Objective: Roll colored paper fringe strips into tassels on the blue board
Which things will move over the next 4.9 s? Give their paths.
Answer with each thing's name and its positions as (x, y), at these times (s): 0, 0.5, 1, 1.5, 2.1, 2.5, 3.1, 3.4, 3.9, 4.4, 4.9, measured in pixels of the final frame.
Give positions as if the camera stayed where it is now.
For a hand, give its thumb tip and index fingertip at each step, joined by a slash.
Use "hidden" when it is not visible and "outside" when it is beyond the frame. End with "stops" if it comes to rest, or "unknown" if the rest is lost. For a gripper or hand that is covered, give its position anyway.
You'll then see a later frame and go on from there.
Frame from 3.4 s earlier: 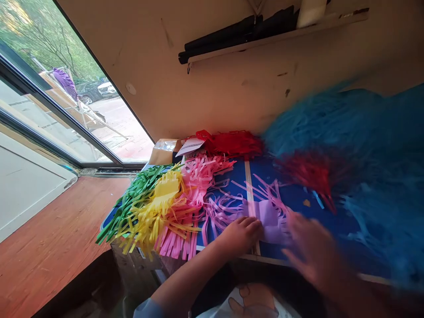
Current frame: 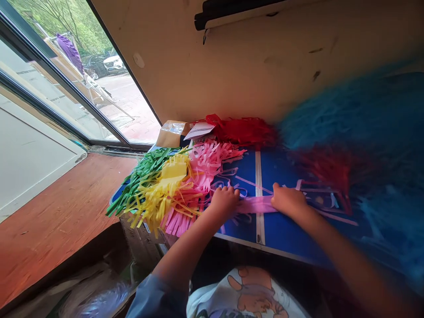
light purple fringed paper sheet: (255, 205) (261, 207) (265, 208) (266, 206) (264, 208) (264, 209) (264, 208) (260, 208) (268, 209) (261, 205) (260, 201)
left hand: (234, 202)/(236, 195) (238, 196)/(228, 181) (271, 250)/(268, 218) (265, 221)/(258, 204) (272, 247)/(267, 206) (262, 252)/(261, 211) (266, 254)/(263, 211) (266, 254)/(262, 211) (259, 219)/(256, 209) (255, 221)/(261, 212) (259, 214)/(260, 210)
right hand: (277, 197)/(276, 190) (278, 196)/(277, 189) (280, 196)/(279, 190) (283, 202)/(283, 202) (261, 228)/(264, 205) (299, 214)/(313, 202) (264, 229)/(264, 209) (253, 226)/(254, 201) (274, 219)/(281, 202) (273, 214)/(265, 211) (270, 210)/(264, 209)

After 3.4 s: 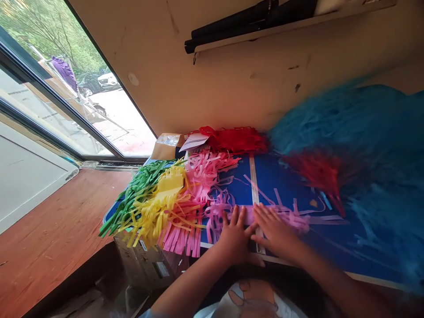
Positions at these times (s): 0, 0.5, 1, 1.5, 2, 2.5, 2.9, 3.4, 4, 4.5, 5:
light purple fringed paper sheet: (257, 216) (265, 216) (258, 213) (257, 208) (259, 218) (261, 219) (260, 226) (260, 224) stops
left hand: (267, 264)/(260, 218) (257, 227)/(253, 217) (253, 229)/(258, 220) (257, 222)/(258, 217) (248, 229)/(249, 226) (259, 232)/(256, 229) (254, 236)/(254, 234) (246, 221)/(243, 223) (240, 216)/(240, 217) (249, 216)/(247, 216) (246, 219)/(245, 219)
right hand: (252, 234)/(251, 208) (272, 226)/(277, 208) (270, 220)/(262, 219) (267, 216)/(261, 216) (277, 230)/(272, 223) (272, 230)/(267, 232) (273, 236)/(264, 234) (278, 219)/(278, 225) (278, 216)/(277, 220) (277, 214)/(278, 217) (276, 213)/(279, 215)

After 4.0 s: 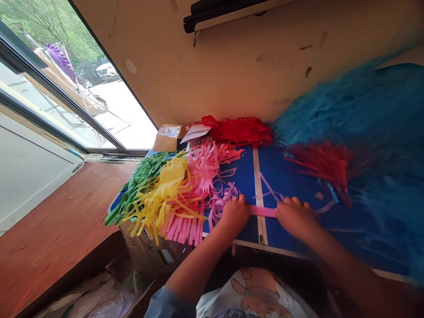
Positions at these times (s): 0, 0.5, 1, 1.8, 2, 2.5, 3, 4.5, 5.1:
left hand: (243, 208)/(243, 208) (251, 208)/(249, 207) (248, 211)/(247, 211) (236, 225)/(243, 215) (254, 225)/(252, 214) (267, 250)/(258, 212) (264, 252)/(260, 215) (251, 221)/(250, 221) (246, 215)/(245, 215)
right hand: (281, 208)/(280, 212) (280, 207)/(281, 209) (280, 205)/(282, 208) (285, 200)/(281, 198) (284, 200)/(282, 198) (270, 208)/(267, 196) (281, 221)/(281, 211) (279, 218)/(280, 223) (278, 213)/(281, 221)

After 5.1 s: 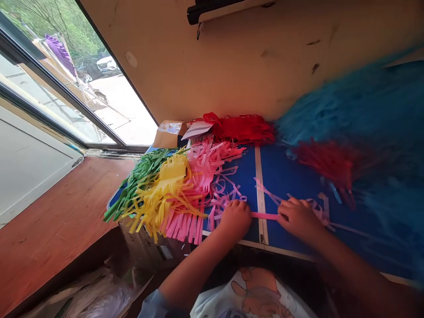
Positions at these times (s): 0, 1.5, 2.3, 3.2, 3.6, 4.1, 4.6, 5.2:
light purple fringed paper sheet: (264, 216) (267, 214) (267, 215) (268, 209) (266, 209) (273, 209) stops
left hand: (247, 214)/(245, 213) (244, 213)/(247, 204) (263, 231)/(259, 211) (256, 211)/(257, 211) (250, 209)/(249, 209) (269, 211)/(265, 209) (264, 210)/(259, 209) (251, 206)/(249, 208)
right hand: (280, 213)/(283, 221) (275, 233)/(279, 209) (276, 225)/(274, 215) (275, 208)/(278, 213) (280, 207)/(282, 211) (281, 208)/(283, 211) (276, 208)/(276, 212) (291, 206)/(293, 214)

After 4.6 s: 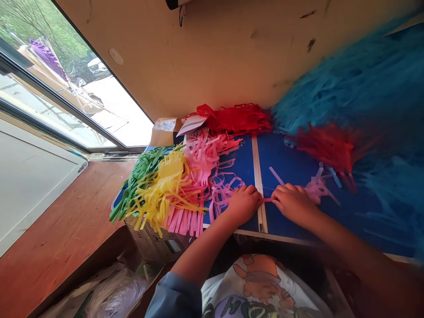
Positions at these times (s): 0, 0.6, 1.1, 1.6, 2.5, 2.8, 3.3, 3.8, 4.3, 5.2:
light purple fringed paper sheet: (267, 200) (268, 200) (268, 198) (265, 194) (270, 196) (266, 197) (268, 192) (275, 195) (285, 215) (286, 234)
left hand: (261, 200)/(256, 199) (248, 197)/(246, 200) (246, 195)/(246, 196) (224, 175)/(224, 176) (268, 214)/(260, 195) (257, 202)/(256, 203) (262, 197)/(260, 199) (267, 198)/(266, 200) (279, 213)/(278, 212) (289, 220)/(292, 221)
right hand: (273, 198)/(274, 201) (288, 194)/(291, 202) (287, 195)/(291, 199) (286, 194)/(289, 197) (287, 194)/(289, 197) (274, 195)/(273, 198) (273, 193)/(272, 200) (282, 196)/(279, 200) (294, 219)/(288, 216) (287, 226)/(287, 228)

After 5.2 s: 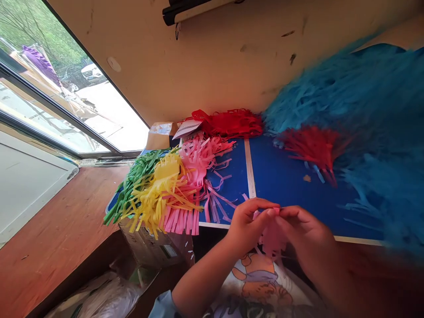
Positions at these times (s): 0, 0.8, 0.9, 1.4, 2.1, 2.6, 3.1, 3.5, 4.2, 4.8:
light purple fringed paper sheet: (274, 221) (274, 222) (273, 220) (270, 214) (267, 229) (266, 227) (267, 229) (263, 237) (269, 229) (272, 234)
left hand: (275, 208)/(279, 210) (270, 217)/(273, 209) (267, 215)/(269, 212) (256, 210)/(260, 208) (260, 221)/(266, 219) (259, 222)/(264, 219) (262, 225)/(265, 224) (261, 221)/(267, 220) (263, 224)/(269, 227) (272, 238)/(273, 231)
right hand: (274, 214)/(276, 217) (278, 217)/(274, 214) (279, 218)/(274, 213) (279, 222)/(276, 217) (263, 228)/(265, 233) (267, 228)/(266, 225) (269, 234)/(266, 231) (266, 232)/(262, 226) (275, 230)/(270, 227) (275, 226)/(276, 240)

